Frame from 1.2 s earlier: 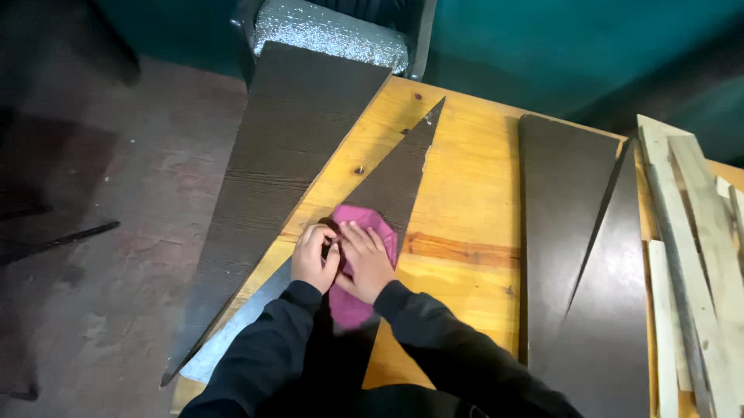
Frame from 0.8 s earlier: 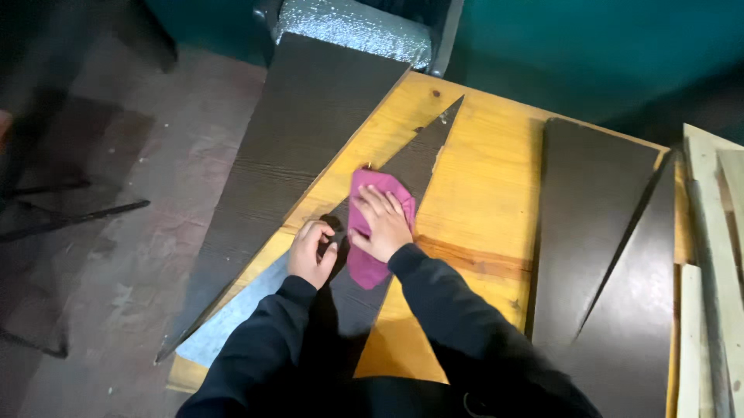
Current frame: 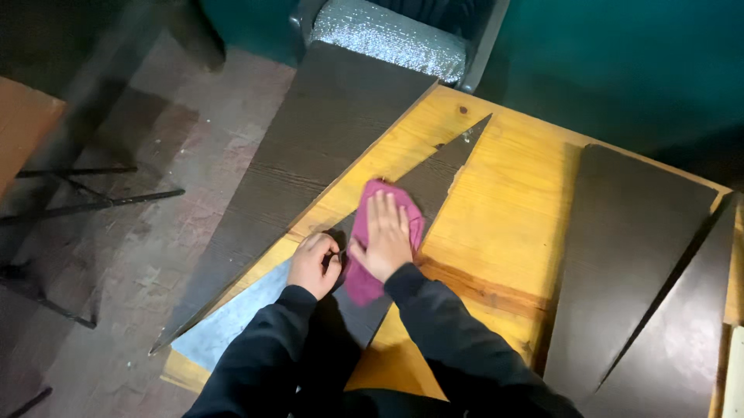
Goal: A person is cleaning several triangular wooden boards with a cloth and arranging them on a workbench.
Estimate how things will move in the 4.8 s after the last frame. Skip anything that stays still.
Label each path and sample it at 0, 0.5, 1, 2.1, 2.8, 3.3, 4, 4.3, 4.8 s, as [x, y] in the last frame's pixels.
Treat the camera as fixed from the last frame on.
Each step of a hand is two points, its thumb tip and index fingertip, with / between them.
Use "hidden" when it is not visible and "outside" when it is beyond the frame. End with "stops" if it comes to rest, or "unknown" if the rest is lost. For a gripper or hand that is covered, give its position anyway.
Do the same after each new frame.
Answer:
pink cleaning cloth: [382, 239] [412, 206] [380, 244] [366, 260] [356, 258] [355, 272] [354, 265] [325, 288] [322, 282]
dark triangular board with chipped tip: [343, 284] [350, 277] [346, 288] [320, 311] [319, 312] [320, 310] [319, 308] [319, 309] [313, 312]
left hand: [338, 258]/[336, 253] [331, 254]/[335, 252] [332, 252]/[337, 252] [284, 314]/[296, 308] [285, 325]/[290, 320] [283, 325]/[289, 321] [282, 325]/[286, 321] stops
right hand: [355, 239]/[370, 198] [388, 208]/[402, 170] [359, 257]/[347, 220] [337, 258]/[347, 235] [326, 258]/[336, 232] [324, 280]/[330, 252] [326, 274]/[329, 246] [294, 308]/[290, 281] [289, 293]/[292, 265]

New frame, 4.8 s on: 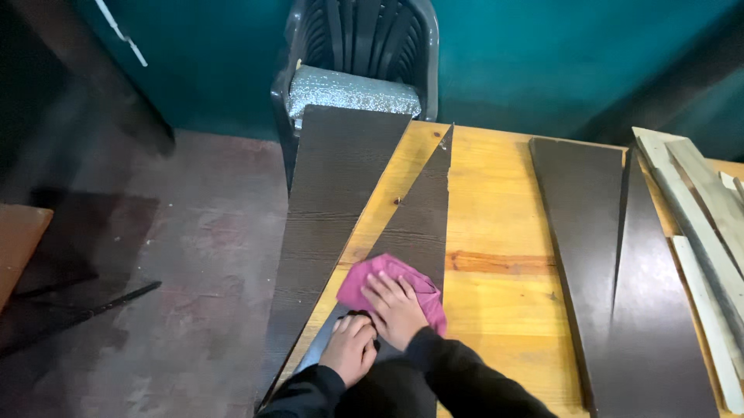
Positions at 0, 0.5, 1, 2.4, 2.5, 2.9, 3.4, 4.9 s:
pink cleaning cloth: [393, 294] [396, 297] [400, 294] [404, 299] [410, 288] [391, 319] [376, 337] [343, 378]
left hand: [371, 345]/[369, 341] [366, 345]/[364, 349] [373, 347]/[370, 349] [351, 370]/[365, 351] [347, 367]/[358, 356] [332, 377]/[331, 375] [324, 384]/[333, 367] outside
right hand: [368, 312]/[361, 288] [370, 316]/[363, 290] [373, 307]/[367, 283] [387, 325]/[370, 304] [387, 304]/[378, 280] [369, 348]/[354, 322] [347, 359]/[338, 330] [317, 407]/[303, 387]

